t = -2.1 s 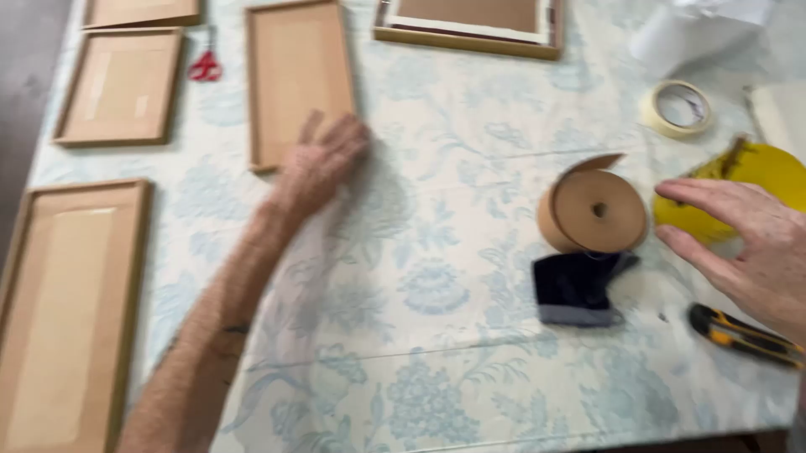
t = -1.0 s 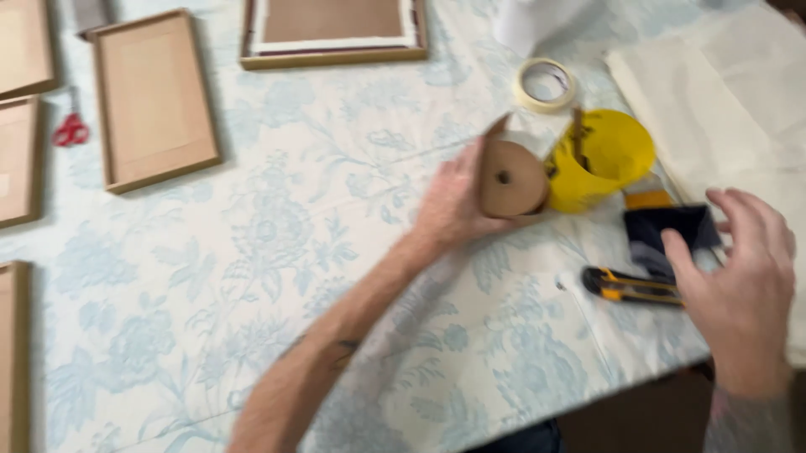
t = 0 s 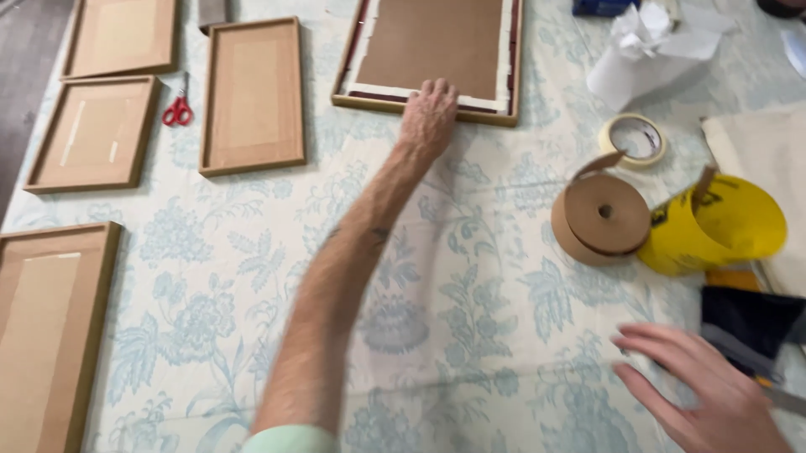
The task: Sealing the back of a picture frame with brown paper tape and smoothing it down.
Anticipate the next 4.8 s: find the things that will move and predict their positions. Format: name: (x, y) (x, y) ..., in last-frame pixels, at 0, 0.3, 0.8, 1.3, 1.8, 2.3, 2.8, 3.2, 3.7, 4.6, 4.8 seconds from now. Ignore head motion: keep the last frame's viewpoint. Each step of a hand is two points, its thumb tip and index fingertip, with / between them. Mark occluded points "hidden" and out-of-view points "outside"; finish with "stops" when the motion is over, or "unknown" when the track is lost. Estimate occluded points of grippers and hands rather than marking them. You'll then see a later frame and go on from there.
large wooden picture frame with white-taped backing: (432, 48) (427, 97) (399, 183) (388, 207) (396, 188) (396, 188) (382, 211) (362, 222) (395, 253) (418, 263) (418, 263)
small oblong wooden frame: (253, 96) (253, 96) (253, 96) (253, 96) (247, 97) (218, 106) (197, 133) (197, 133) (197, 133) (197, 133) (220, 105)
left hand: (444, 112)/(452, 97) (430, 182)/(440, 171) (397, 285)/(396, 273) (237, 147)/(168, 148) (201, 161)/(195, 145) (176, 173)/(165, 154) (319, 337)/(302, 288) (280, 284)/(236, 259) (289, 252)/(255, 230) (281, 127)/(205, 120) (198, 155)/(180, 146)
right hand: (616, 369)/(617, 342) (569, 253)/(553, 228) (528, 231)/(530, 207) (466, 144)/(487, 110) (259, 180)/(278, 141) (223, 190)/(258, 150) (451, 138)/(478, 111) (436, 189)/(469, 160) (492, 293)/(528, 248) (547, 332)/(569, 287) (555, 326)/(569, 282)

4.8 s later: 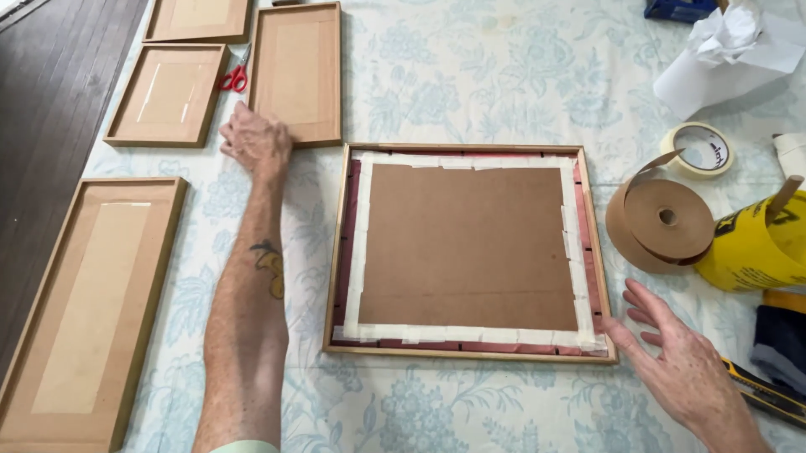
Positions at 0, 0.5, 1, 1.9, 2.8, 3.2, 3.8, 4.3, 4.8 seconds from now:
large wooden picture frame with white-taped backing: (467, 247) (467, 247) (467, 247) (459, 248) (440, 245) stops
roll of brown paper tape: (662, 221) (662, 221) (662, 221) (662, 221) (662, 221) (657, 220) (622, 265) (467, 313) (447, 303)
small oblong wooden frame: (297, 73) (360, 54) (545, 15) hidden (588, 56) (588, 56) (588, 56) hidden hidden
left hand: (263, 122)/(248, 112) (304, 107)/(305, 80) (488, 56)/(489, 41) (347, 302)/(326, 266) (669, 215)/(628, 168) (699, 267)/(687, 167) (690, 346)/(607, 203) (367, 327)/(370, 285) (320, 342)/(308, 333)
right hand: (609, 319)/(625, 280) (612, 324)/(627, 287) (632, 367)/(656, 309) (606, 330)/(610, 283) (707, 412)/(707, 373) outside/(729, 416) (592, 335)/(671, 285) (418, 355)/(439, 293) (410, 350)/(432, 293)

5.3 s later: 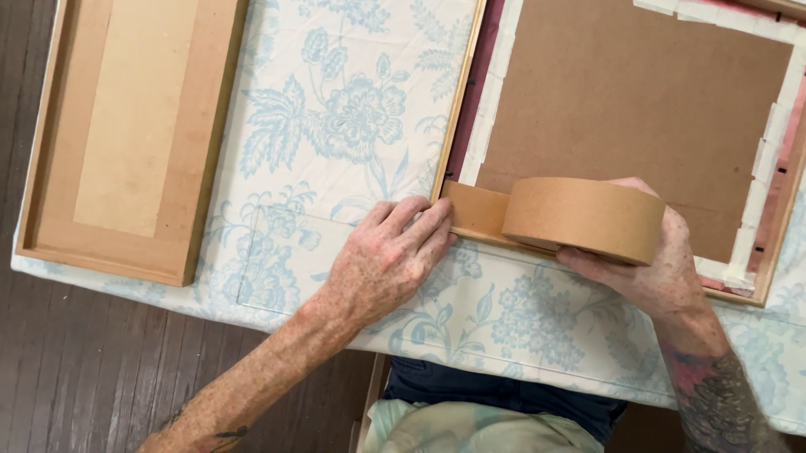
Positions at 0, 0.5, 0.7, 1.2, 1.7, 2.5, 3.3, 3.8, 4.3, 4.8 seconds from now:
roll of brown paper tape: (584, 220) (577, 221) (577, 217) outside outside outside stops
left hand: (447, 226)/(446, 212) (449, 222)/(451, 214) (429, 235)/(453, 212) (473, 240)/(468, 227) (461, 243)/(458, 231) (462, 235)/(459, 234) (450, 236)/(447, 226) (464, 240)/(464, 222) (446, 230)/(440, 218) (460, 218)/(444, 211)
right hand: (562, 257)/(597, 199) (559, 259)/(589, 201) (570, 259)/(601, 200) outside outside outside (563, 240)/(525, 207) (719, 287)/(700, 269) (754, 304)/(744, 279) (745, 301)/(745, 285)

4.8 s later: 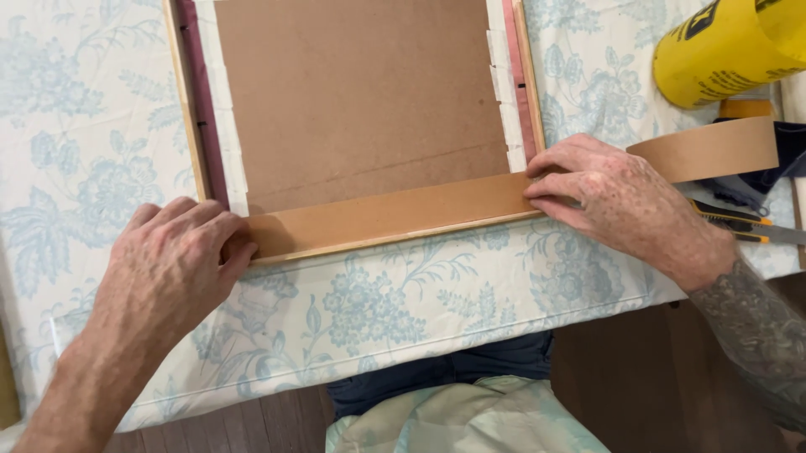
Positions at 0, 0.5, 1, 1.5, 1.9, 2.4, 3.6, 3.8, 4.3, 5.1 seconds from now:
left hand: (250, 240)/(235, 239) (256, 280)/(231, 256) (255, 226)/(236, 241) (253, 235)/(240, 237) (244, 238)/(237, 245) (256, 226)/(242, 221) (252, 232)/(242, 222) (252, 232)/(244, 218) (255, 234)/(243, 217) (255, 236)/(245, 223)
right hand: (534, 204)/(531, 189) (534, 198)/(529, 182) (533, 201)/(535, 187) (546, 193)/(546, 186) (543, 195)/(539, 178) (542, 192)/(544, 180) (533, 172)/(539, 163) (537, 179)/(540, 164) (540, 199)/(547, 187) (548, 195)/(539, 169)

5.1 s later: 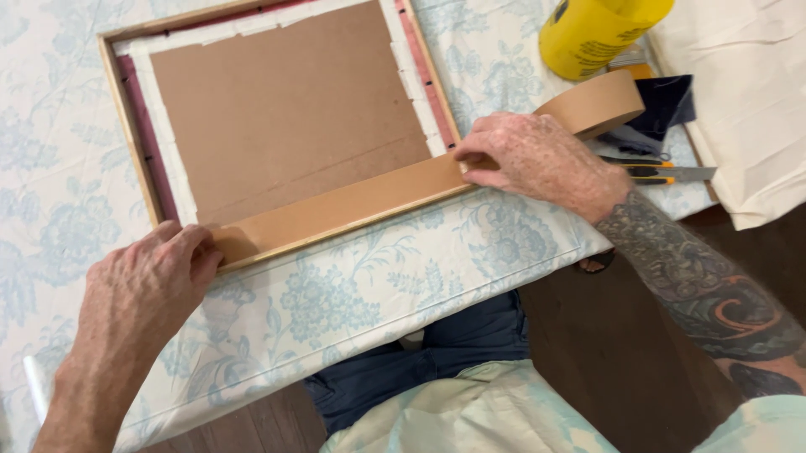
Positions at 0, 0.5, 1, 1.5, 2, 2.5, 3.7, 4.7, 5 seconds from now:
roll of brown paper tape: (594, 103) (594, 103) (594, 103) (594, 103) (587, 100) (552, 100) (585, 64) stops
left hand: (214, 253)/(205, 245) (199, 244)/(195, 234) (213, 251)/(203, 245) (213, 251)/(205, 243) (464, 168)/(457, 145) (499, 212)/(493, 201) (615, 168)/(617, 134) (606, 128)/(595, 97) (608, 131)/(590, 101)
right hand: (470, 175)/(459, 155) (452, 146)/(468, 152) (463, 145)/(482, 148) (479, 178)/(466, 145) (555, 134)/(640, 50) (556, 129)/(576, 25) (637, 162)/(635, 136) (614, 123)/(609, 115) (612, 124)/(609, 114)

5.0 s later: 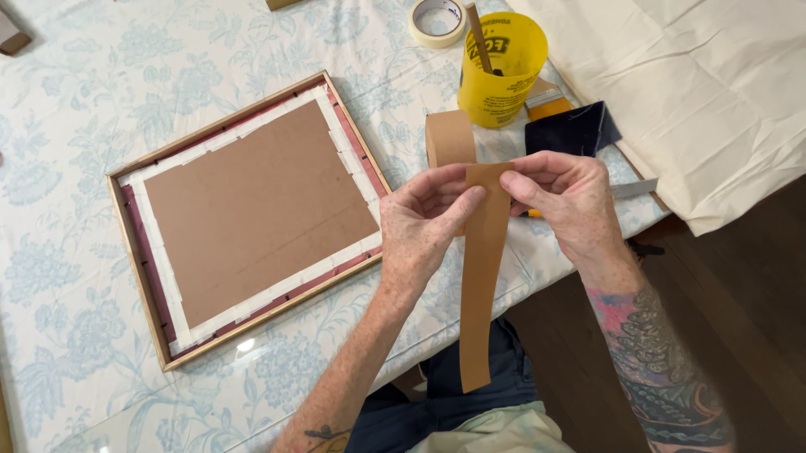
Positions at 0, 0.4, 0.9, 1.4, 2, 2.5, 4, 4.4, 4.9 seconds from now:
left hand: (486, 192)/(469, 167) (481, 176)/(476, 170) (483, 183)/(474, 177) (495, 195)/(482, 185) (487, 197)/(480, 185) (489, 205)/(478, 190) (499, 218)/(502, 211) (516, 236)/(515, 242) (464, 223)/(458, 187)
right hand: (504, 179)/(505, 169) (504, 180)/(507, 170) (520, 174)/(510, 170) (499, 183)/(499, 177) (508, 179)/(504, 177) (515, 184)/(516, 180) (513, 207)/(513, 191) (526, 230)/(527, 228) (565, 217)/(544, 186)

